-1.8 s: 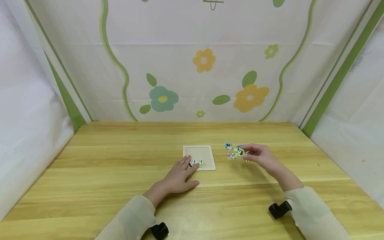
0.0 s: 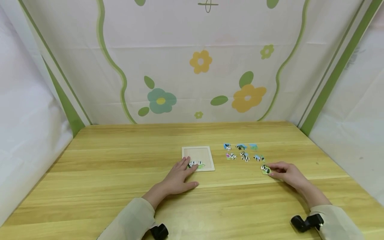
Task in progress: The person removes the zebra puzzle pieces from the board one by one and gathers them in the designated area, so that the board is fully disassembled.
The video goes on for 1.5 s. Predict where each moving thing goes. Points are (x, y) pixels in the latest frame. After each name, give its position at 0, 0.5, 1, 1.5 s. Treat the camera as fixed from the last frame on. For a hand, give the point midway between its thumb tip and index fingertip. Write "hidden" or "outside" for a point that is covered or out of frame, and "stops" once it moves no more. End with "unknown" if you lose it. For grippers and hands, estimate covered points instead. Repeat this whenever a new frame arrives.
right hand: (270, 170) (270, 170) (270, 168) (261, 154)

